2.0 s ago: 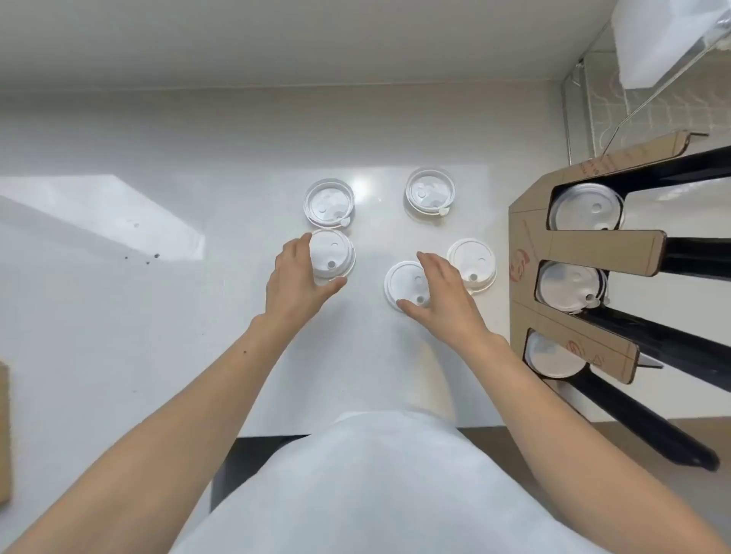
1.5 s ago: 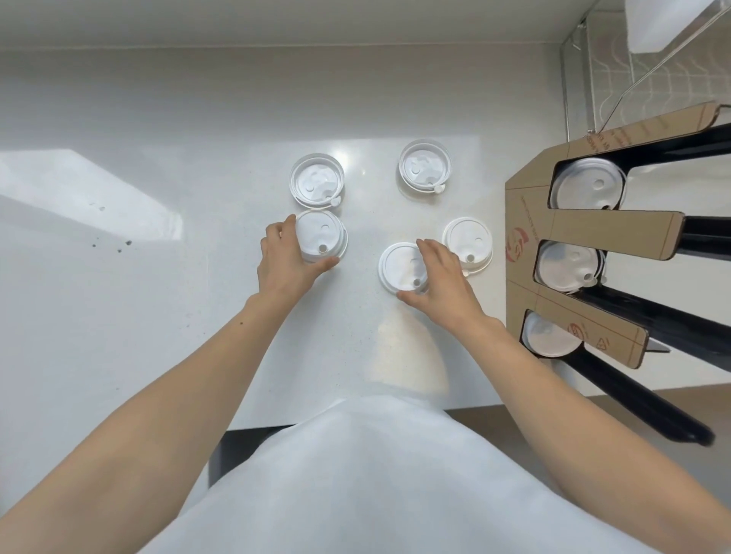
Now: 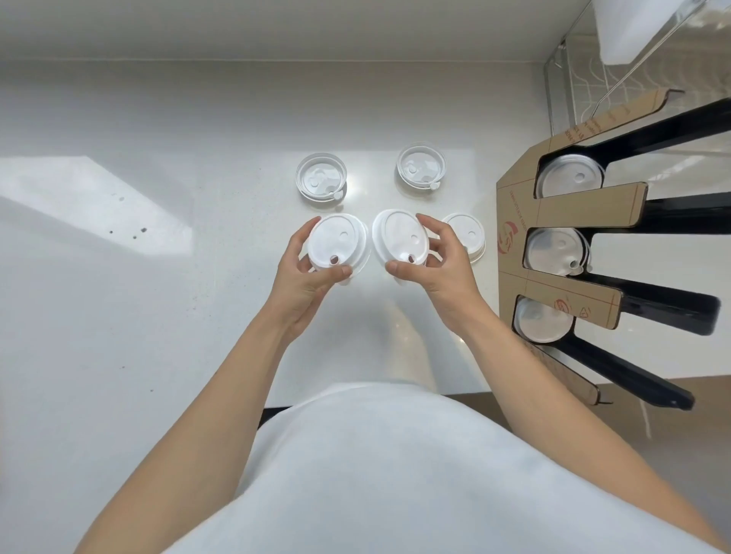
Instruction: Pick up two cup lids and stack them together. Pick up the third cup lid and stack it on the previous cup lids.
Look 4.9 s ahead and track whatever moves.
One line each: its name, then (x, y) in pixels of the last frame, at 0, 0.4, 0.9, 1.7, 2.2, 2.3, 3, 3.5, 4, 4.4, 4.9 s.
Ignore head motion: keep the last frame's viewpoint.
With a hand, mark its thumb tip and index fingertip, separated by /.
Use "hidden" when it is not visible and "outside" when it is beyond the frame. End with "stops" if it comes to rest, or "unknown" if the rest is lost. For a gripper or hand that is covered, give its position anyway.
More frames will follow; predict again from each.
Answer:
white plastic cup lid: (337, 242) (346, 255) (352, 266) hidden hidden hidden hidden hidden hidden hidden hidden
white plastic cup lid: (400, 238) (391, 244) (386, 261) (368, 257) (362, 254) (362, 254) (364, 246) (358, 248) (350, 253) (350, 256) (346, 252)
white plastic cup lid: (463, 235) (463, 235) (463, 235) (463, 235) (463, 235) (463, 235) (463, 235) (463, 235) (463, 235) (456, 237) (412, 225)
left hand: (352, 277)/(328, 224) (361, 286)/(340, 225) (340, 259)/(343, 236) (352, 263)/(346, 229) (344, 254)/(342, 224) (344, 254)/(340, 221) (347, 257)/(343, 232) (331, 258)/(331, 247) (324, 263)/(325, 256) (324, 265)/(326, 258) (321, 261)/(321, 254)
right hand: (386, 268)/(415, 217) (382, 276)/(403, 219) (409, 255)/(403, 236) (394, 249)/(396, 237) (387, 251)/(390, 233) (386, 251)/(389, 231) (388, 241)/(395, 227) (417, 233)/(420, 217) (439, 254)/(472, 220) (445, 251)/(473, 222) (400, 254)/(426, 205)

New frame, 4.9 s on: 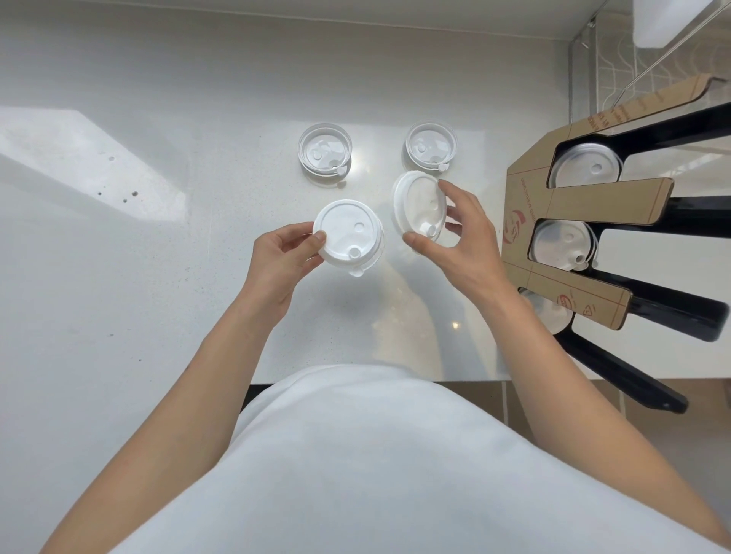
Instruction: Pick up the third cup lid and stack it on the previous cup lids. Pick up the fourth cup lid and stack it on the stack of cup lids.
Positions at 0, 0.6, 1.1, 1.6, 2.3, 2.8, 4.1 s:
white plastic cup lid: (419, 207) (370, 231) (366, 235) (360, 231) (341, 225) (334, 220) (209, 207)
left hand: (321, 238)/(321, 231) (330, 237)/(333, 228) (329, 227)/(344, 230) (340, 233)/(338, 222) (322, 226)/(326, 216) (318, 228)/(317, 215) (229, 230)/(231, 222)
right hand: (404, 236)/(435, 186) (369, 265)/(379, 213) (393, 235)/(389, 218) (389, 234)/(388, 217) (377, 228)/(385, 197) (370, 220)/(378, 203) (341, 162)/(344, 149)

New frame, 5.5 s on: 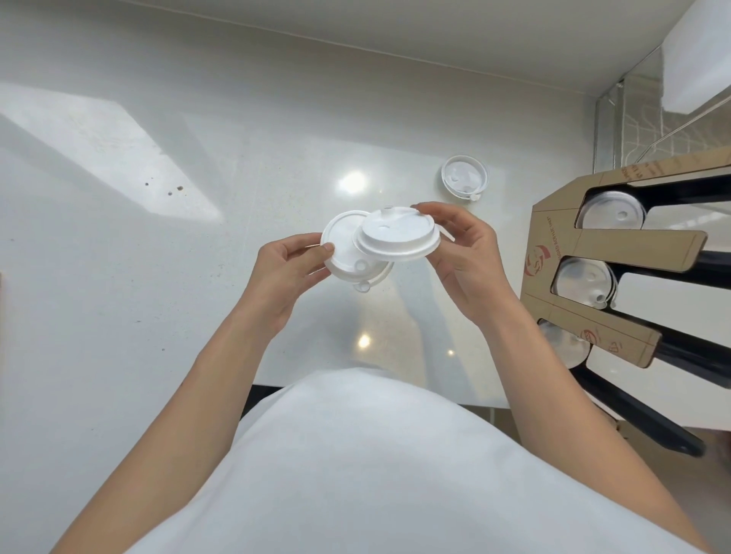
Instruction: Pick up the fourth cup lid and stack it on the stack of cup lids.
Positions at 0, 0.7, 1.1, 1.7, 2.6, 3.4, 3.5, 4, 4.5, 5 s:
white plastic cup lid: (397, 233) (393, 252) (397, 256) (392, 254) (399, 243) (394, 243) (395, 241) (393, 238) (393, 235) (387, 236)
left hand: (329, 249)/(329, 241) (337, 248)/(334, 238) (346, 249)/(349, 241) (358, 241)/(364, 229) (368, 240)/(364, 217) (363, 250)/(366, 216) (364, 241)/(368, 215) (369, 239)/(365, 212) (368, 242)/(367, 208) (365, 232)/(366, 209)
right hand: (415, 243)/(416, 212) (412, 249)/(412, 229) (410, 243)/(405, 222) (405, 229)/(393, 222) (411, 227)/(406, 217) (406, 238)/(409, 219) (408, 237)/(410, 221) (412, 227)/(413, 217) (412, 228)/(415, 215) (410, 236)/(411, 214)

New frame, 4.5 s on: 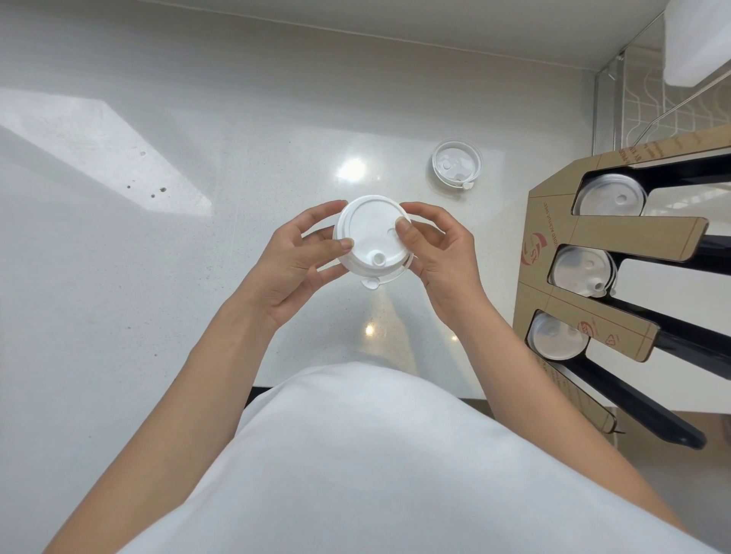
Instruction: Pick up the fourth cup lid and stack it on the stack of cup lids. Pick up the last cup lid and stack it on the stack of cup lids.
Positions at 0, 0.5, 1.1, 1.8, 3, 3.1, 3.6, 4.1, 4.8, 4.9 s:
white plastic cup lid: (375, 234) (370, 236) (373, 236) (366, 234) (364, 236) (363, 242) (368, 246) (359, 241) hidden hidden
white plastic cup lid: (456, 163) (456, 163) (456, 163) (456, 163) (449, 206) (452, 211) (420, 232) (392, 249) (387, 256) (385, 254)
left hand: (350, 242)/(348, 206) (347, 232)/(347, 207) (349, 233)/(344, 211) (340, 245)/(340, 235) (338, 247)/(341, 238) (338, 252)/(341, 243) (344, 254)/(347, 244) (342, 251)/(345, 239) (341, 264)/(341, 242) (342, 259)/(348, 242)
right hand: (396, 225)/(399, 211) (394, 233)/(395, 211) (400, 228)/(404, 217) (441, 197)/(442, 190) (470, 213)/(465, 208) (473, 220)/(467, 213) (441, 248)/(440, 226) (425, 250)/(417, 238) (417, 260)/(408, 264) (418, 259)/(408, 264)

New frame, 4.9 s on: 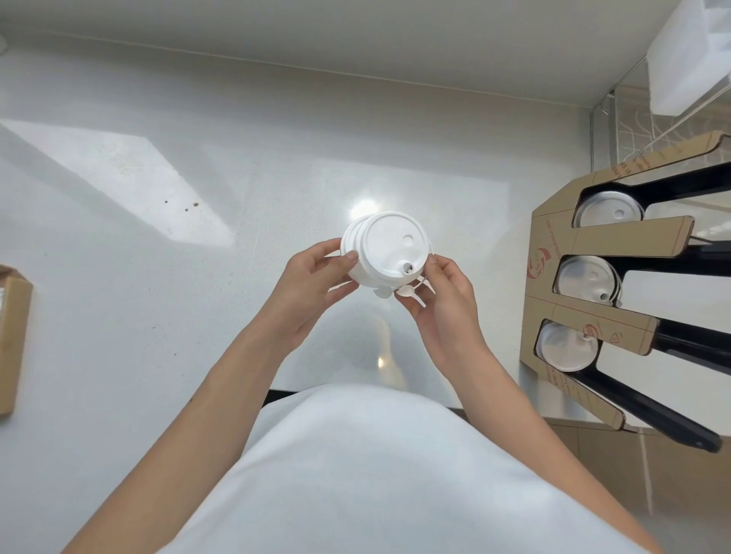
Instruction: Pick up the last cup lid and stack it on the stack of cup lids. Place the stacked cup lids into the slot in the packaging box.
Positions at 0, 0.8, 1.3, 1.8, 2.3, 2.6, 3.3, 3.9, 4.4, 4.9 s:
white plastic cup lid: (393, 247) (382, 234) (385, 235) (393, 235) (394, 234) (392, 237) (434, 259) (648, 428) outside (685, 405)
left hand: (353, 256)/(359, 243) (353, 239)/(359, 231) (357, 238)/(356, 228) (384, 265)/(362, 210) (380, 267)/(357, 209) (376, 268)/(356, 212) (416, 303)/(408, 229) (589, 444)/(567, 351) (655, 437)/(642, 393) (622, 390)/(613, 357)
right hand: (423, 259)/(414, 263) (412, 255)/(419, 229) (411, 246)/(422, 232) (409, 247)/(430, 216) (411, 252)/(429, 219) (408, 252)/(427, 219) (444, 290)/(481, 257) (625, 435)/(659, 388) (708, 473)/outside (691, 405)/(692, 381)

